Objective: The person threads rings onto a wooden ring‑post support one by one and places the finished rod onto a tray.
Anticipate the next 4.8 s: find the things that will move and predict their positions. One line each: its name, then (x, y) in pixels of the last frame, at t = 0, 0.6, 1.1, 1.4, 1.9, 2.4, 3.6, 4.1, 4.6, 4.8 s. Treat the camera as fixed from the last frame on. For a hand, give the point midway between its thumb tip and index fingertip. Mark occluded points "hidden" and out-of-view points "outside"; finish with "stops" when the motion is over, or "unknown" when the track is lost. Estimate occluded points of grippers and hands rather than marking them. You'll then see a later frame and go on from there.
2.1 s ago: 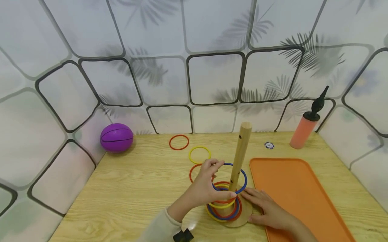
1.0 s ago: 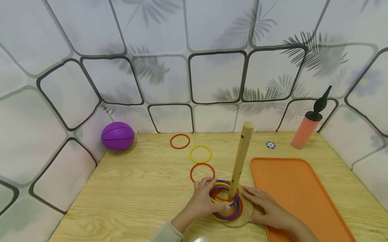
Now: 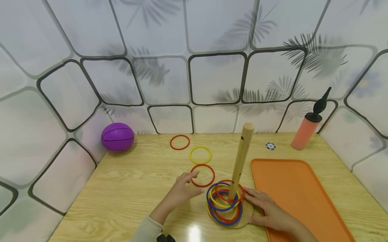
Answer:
red plastic ring: (179, 142) (179, 142) (179, 142) (179, 142) (181, 141) (180, 142) (171, 150) (180, 144) (196, 136) (203, 128)
left hand: (202, 179) (184, 155) (176, 143) (177, 141) (179, 141) (179, 141) (170, 149) (180, 144) (193, 135) (200, 127)

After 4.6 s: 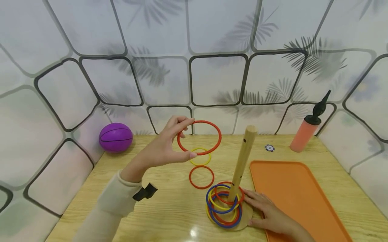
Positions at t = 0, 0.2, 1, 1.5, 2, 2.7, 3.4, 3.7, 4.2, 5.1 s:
red plastic ring: (199, 138) (207, 130) (234, 130) (238, 147) (228, 169) (226, 190) (221, 199) stops
left hand: (195, 136) (202, 129) (228, 129) (233, 146) (224, 167) (223, 188) (219, 198) (217, 199) (199, 187) (201, 178)

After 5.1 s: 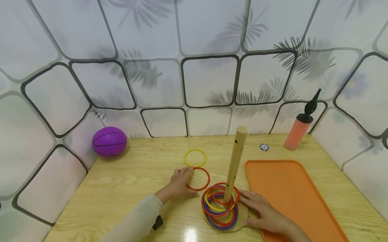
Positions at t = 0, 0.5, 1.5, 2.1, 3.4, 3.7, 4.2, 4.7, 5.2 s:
red plastic ring: (198, 179) (197, 179) (188, 178) (193, 170) (230, 143) (234, 151) (228, 165) (224, 181) (220, 193)
left hand: (197, 179) (197, 179) (188, 176) (193, 169) (227, 144) (232, 150) (227, 164) (222, 177) (218, 191)

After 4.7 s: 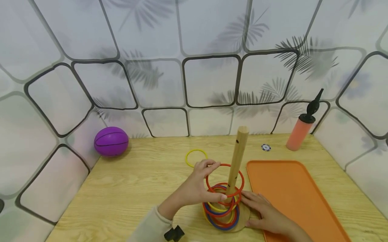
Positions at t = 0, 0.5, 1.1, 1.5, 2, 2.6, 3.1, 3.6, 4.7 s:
red plastic ring: (225, 181) (221, 193) (220, 200) stops
left hand: (223, 178) (219, 191) (219, 197) (214, 193) (200, 168) (198, 157) (196, 154) (197, 156) (192, 163)

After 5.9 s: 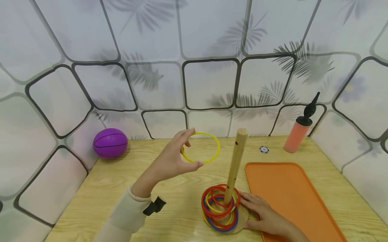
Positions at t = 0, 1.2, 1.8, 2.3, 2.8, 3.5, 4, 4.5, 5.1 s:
yellow plastic ring: (201, 148) (225, 130) (230, 157) (227, 183) (219, 199) (218, 202) stops
left hand: (199, 145) (221, 127) (225, 152) (224, 179) (218, 194) (215, 199) (222, 185) (234, 179) (235, 180)
right hand: (240, 210) (239, 210) (240, 210) (240, 211) (240, 210) (240, 210) (243, 208) (297, 200) (315, 212)

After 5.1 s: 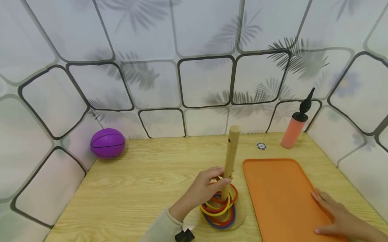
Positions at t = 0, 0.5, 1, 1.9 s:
red plastic ring: (216, 200) (197, 193) (184, 188) (211, 188)
yellow plastic ring: (215, 200) (196, 194) (182, 189) (210, 188)
wooden ring post with round base: (227, 177) (206, 169) (190, 161) (220, 163)
orange tray: (287, 201) (279, 200) (249, 199) hidden
left hand: (231, 177) (211, 167) (195, 160) (224, 161)
right hand: (312, 207) (305, 207) (269, 203) unknown

